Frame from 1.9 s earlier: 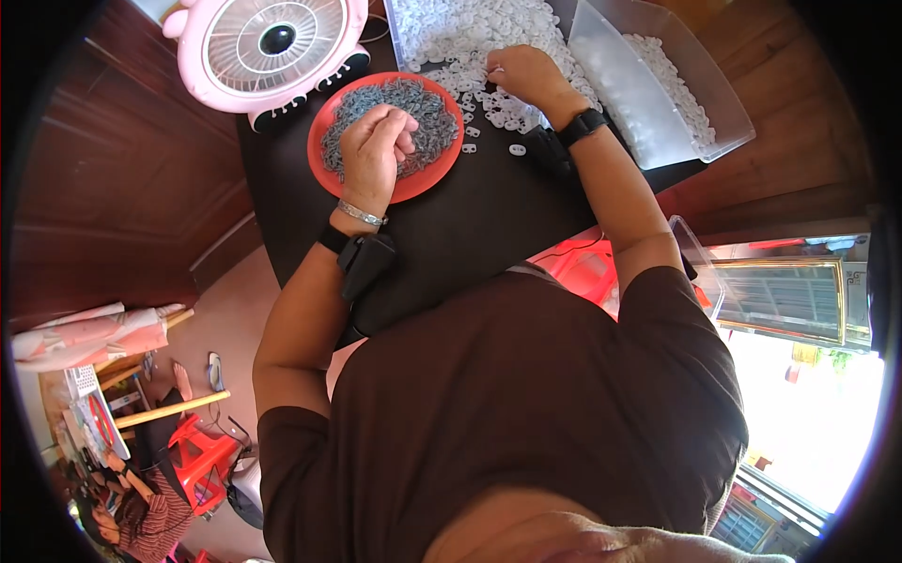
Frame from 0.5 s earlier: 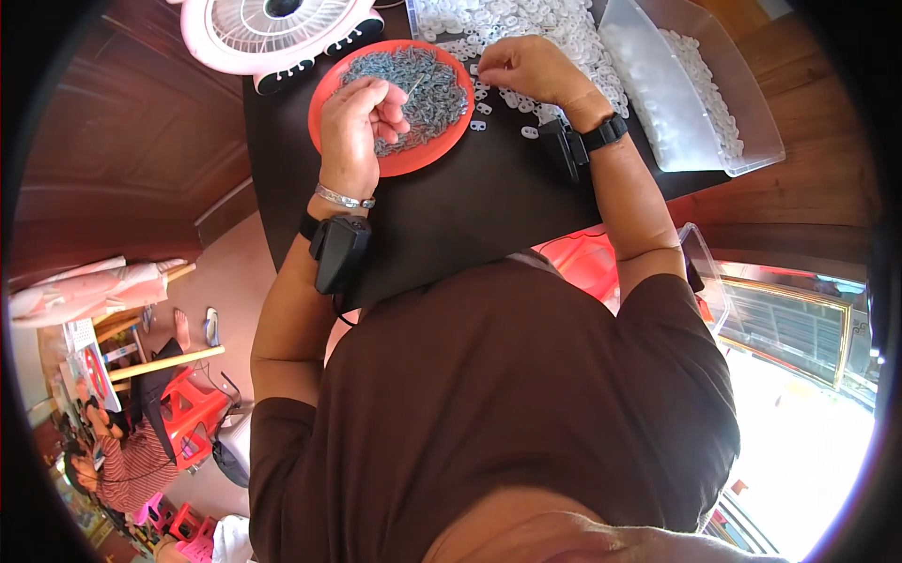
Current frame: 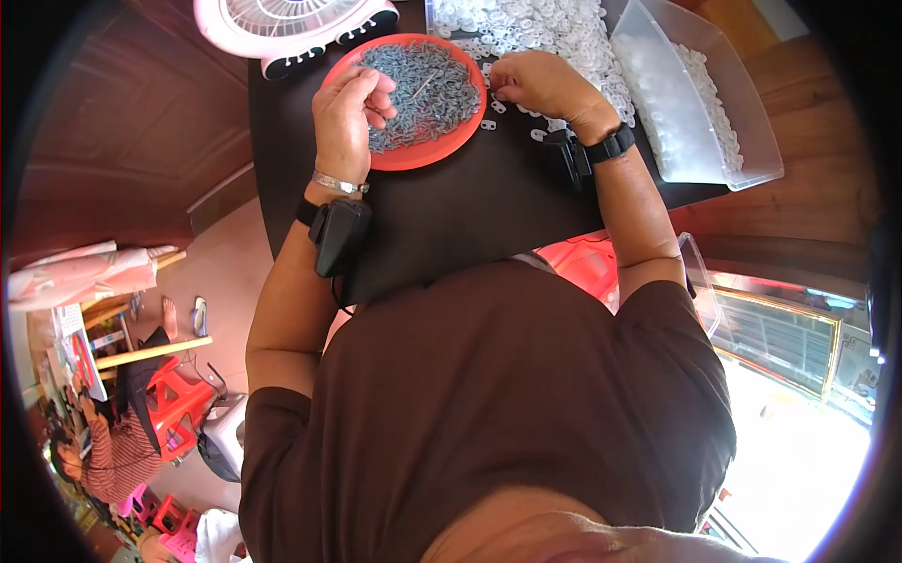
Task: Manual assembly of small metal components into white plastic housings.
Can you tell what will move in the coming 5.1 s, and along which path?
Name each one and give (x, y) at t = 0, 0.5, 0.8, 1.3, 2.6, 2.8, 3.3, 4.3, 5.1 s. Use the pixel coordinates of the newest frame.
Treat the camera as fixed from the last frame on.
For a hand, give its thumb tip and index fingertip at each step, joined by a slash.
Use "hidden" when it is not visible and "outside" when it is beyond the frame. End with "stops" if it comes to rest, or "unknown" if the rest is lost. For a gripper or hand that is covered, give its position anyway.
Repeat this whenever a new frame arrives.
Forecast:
white plastic housing: hidden (479, 48) (404, 68) (410, 76) (408, 82) (413, 87) (417, 91) (420, 94) (424, 98)
left hand: (369, 73)/(389, 86) (391, 73)/(408, 87) (411, 79)/(426, 94) (415, 83)/(423, 99) (399, 80)/(410, 98) (406, 84)/(415, 104) (409, 89)/(414, 110) (416, 92)/(417, 114) (422, 96)/(418, 118)
right hand: (502, 91)/(501, 85) (489, 57)/(482, 49) (417, 67)/(414, 64) (427, 76)/(427, 75) (434, 90)/(433, 88) (429, 97)/(426, 92) (430, 79)/(427, 79) (433, 84)/(435, 85) (432, 87)/(443, 94)

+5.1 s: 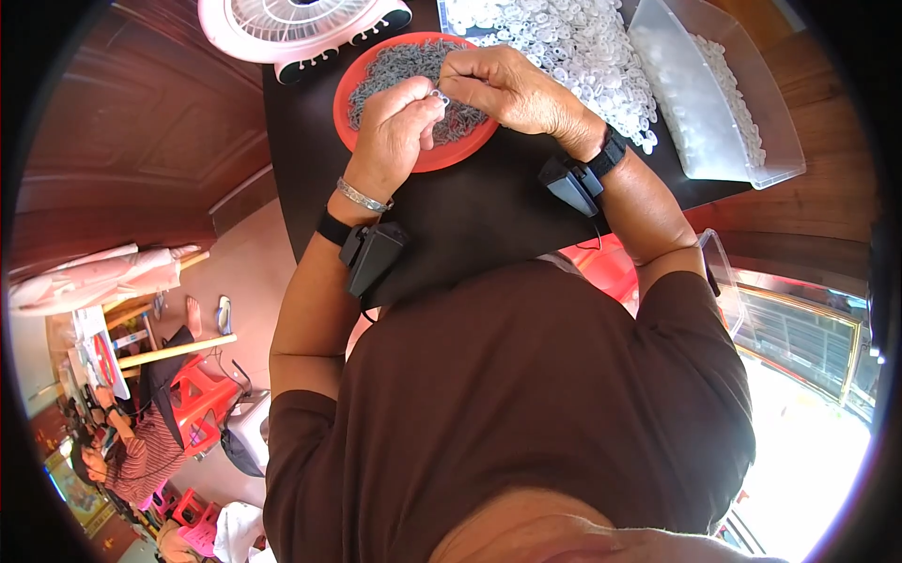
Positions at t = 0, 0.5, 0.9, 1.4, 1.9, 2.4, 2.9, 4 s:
white plastic housing: (441, 99) (421, 84) (422, 84) (423, 83) (409, 78) (408, 78) (415, 82) (428, 90)
white plastic housing: hidden hidden hidden (520, 67) (428, 83) (427, 86) (439, 78) (438, 67)
left hand: (439, 97)/(436, 119) (417, 85)/(423, 105) unknown
right hand: (448, 87)/(461, 94) (497, 42)/(499, 43) (554, 80)/(557, 69) (525, 75)/(526, 66) (438, 95)/(429, 79) (445, 91)/(427, 78) (452, 76)/(431, 64) (453, 64)/(448, 61)

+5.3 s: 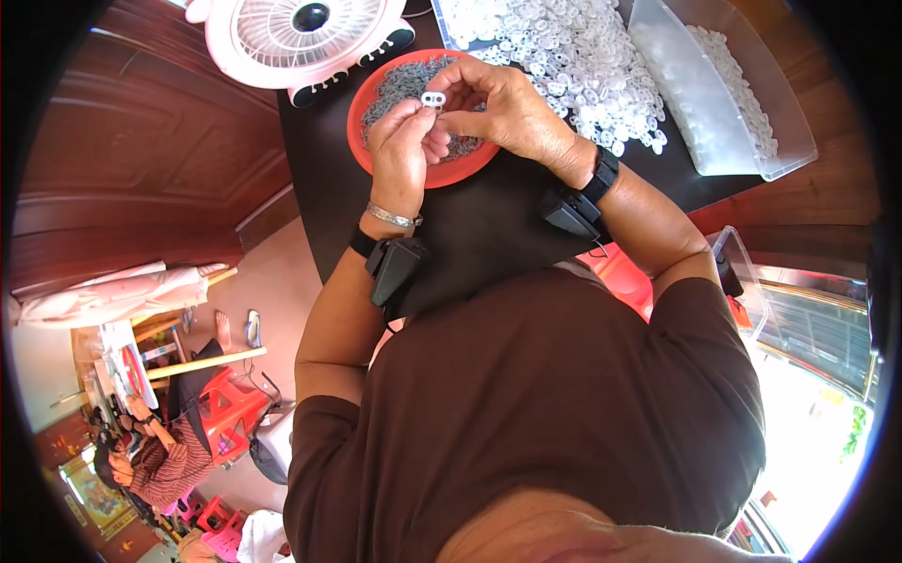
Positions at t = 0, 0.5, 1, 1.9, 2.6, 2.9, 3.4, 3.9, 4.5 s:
white plastic housing: hidden hidden hidden hidden hidden hidden (446, 97) (431, 98) (410, 95)
left hand: (426, 107)/(442, 113) (421, 106)/(441, 116) (414, 107)/(435, 115) (417, 107)/(441, 116) (422, 101)/(441, 111) (421, 101)/(441, 109) (440, 102)/(455, 114) (429, 103)/(446, 115) (409, 100)/(426, 118)
right hand: (442, 122)/(435, 92) (441, 129)/(436, 103) (432, 132)/(429, 106) (488, 52)/(492, 26) (536, 68)/(533, 61) (524, 71)/(523, 69) (452, 85)/(445, 86) (443, 96)/(436, 96) (453, 109)/(447, 100)

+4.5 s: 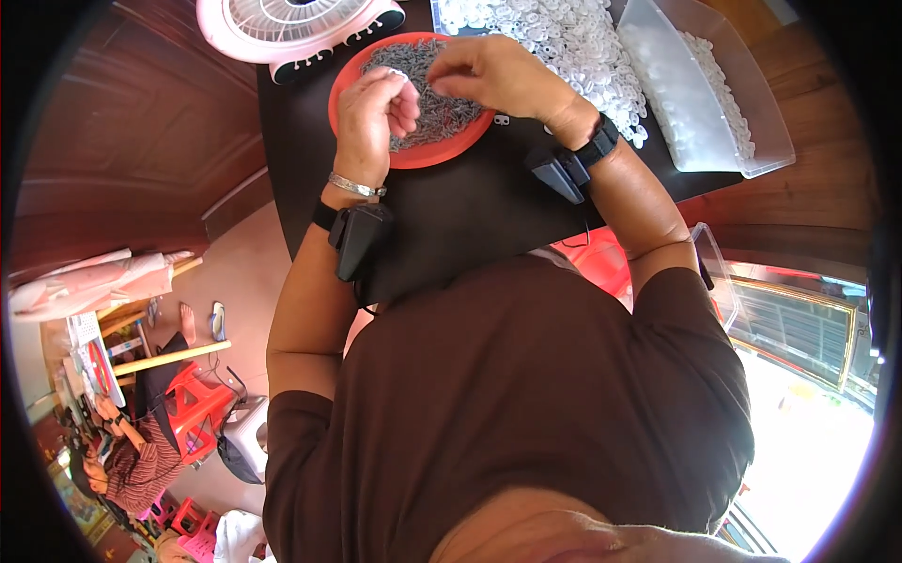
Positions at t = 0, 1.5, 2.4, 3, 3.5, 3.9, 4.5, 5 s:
white plastic housing: (399, 73) (402, 73) (425, 85) (433, 92) (413, 83) stops
left hand: (397, 78)/(413, 97) (400, 76)/(412, 101) (425, 89)/(430, 113) (434, 96)/(440, 120) (408, 89)/(419, 112) stops
right hand: (440, 90)/(434, 82) (435, 81)/(445, 81) (440, 79)/(438, 76) (441, 87)/(444, 82) (505, 12)/(504, 9) (533, 33)/(534, 29) (514, 43)/(518, 37) (509, 38)/(512, 36)

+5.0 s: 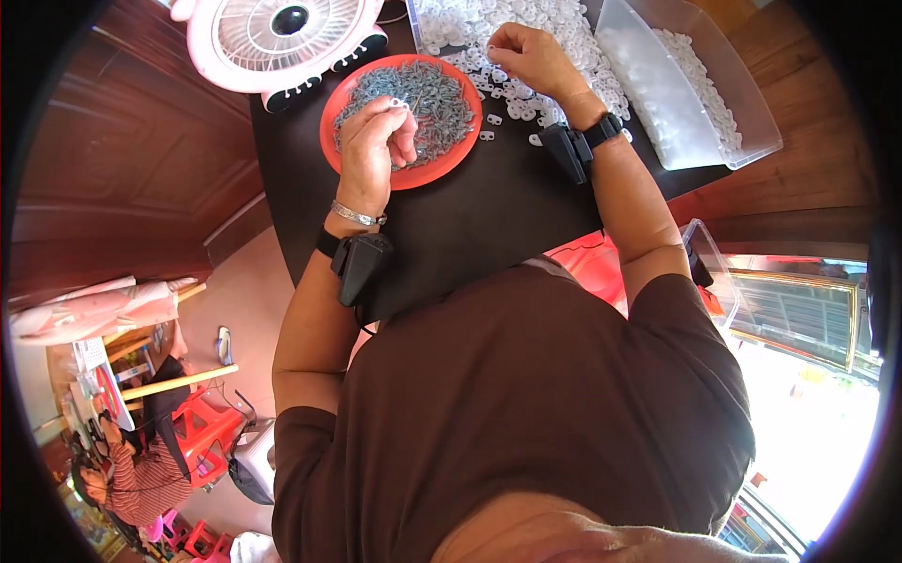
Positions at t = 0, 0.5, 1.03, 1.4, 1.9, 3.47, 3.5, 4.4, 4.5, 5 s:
white plastic housing: (399, 103) (407, 104) (393, 100) (383, 98) (386, 102) (419, 113) (419, 113) (410, 110) (410, 110) (412, 118)
white plastic housing: hidden (452, 95) (413, 98) (414, 103) (413, 111) (420, 102) (420, 102) (412, 107) stops
left hand: (397, 109)/(408, 130) (402, 108)/(417, 123) (390, 105)/(410, 121) (380, 104)/(404, 117) (383, 108)/(406, 117) (412, 119)/(422, 138) (413, 120)/(423, 138) (394, 110)/(418, 116) stops
right hand: (489, 53)/(492, 51) (450, 93)/(443, 86) (426, 98)/(406, 87) (425, 99)/(408, 91) (425, 110)/(410, 103) (431, 97)/(432, 112) (431, 98)/(434, 113) (412, 130)/(409, 98) (413, 132)/(409, 100) (409, 135)/(399, 101)

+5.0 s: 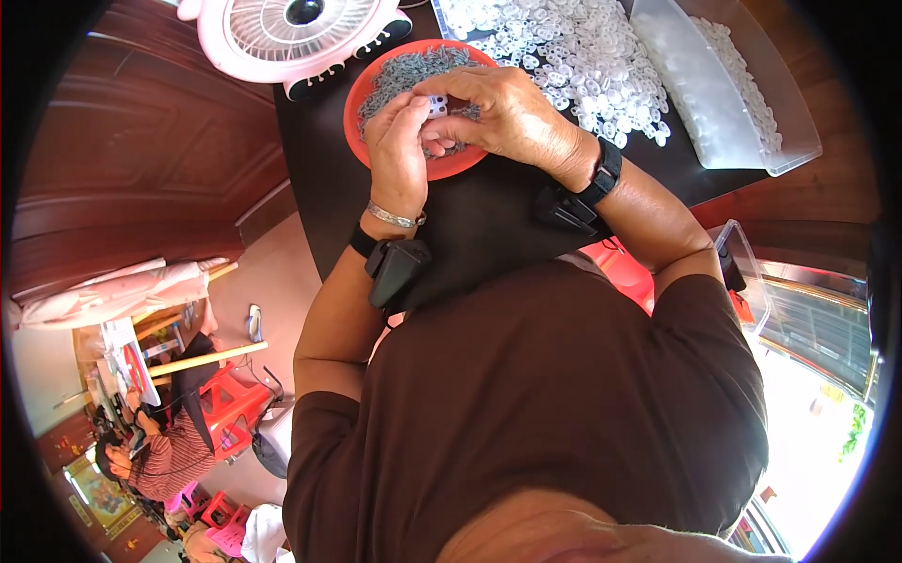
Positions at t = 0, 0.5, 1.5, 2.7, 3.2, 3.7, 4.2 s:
white plastic housing: hidden hidden hidden (460, 102) (455, 109) (423, 95) (429, 99)
left hand: (418, 95)/(442, 102) (417, 103)/(439, 109) (417, 97)/(442, 108) (442, 99)/(456, 113) (448, 100)/(456, 117) (416, 94)/(427, 108) (420, 98)/(430, 114)
right hand: (434, 125)/(422, 90) (436, 128)/(428, 100) (529, 46)/(528, 38) (471, 98)/(462, 92) (460, 101)/(460, 94) (569, 34)/(576, 24) (544, 45)/(545, 40)

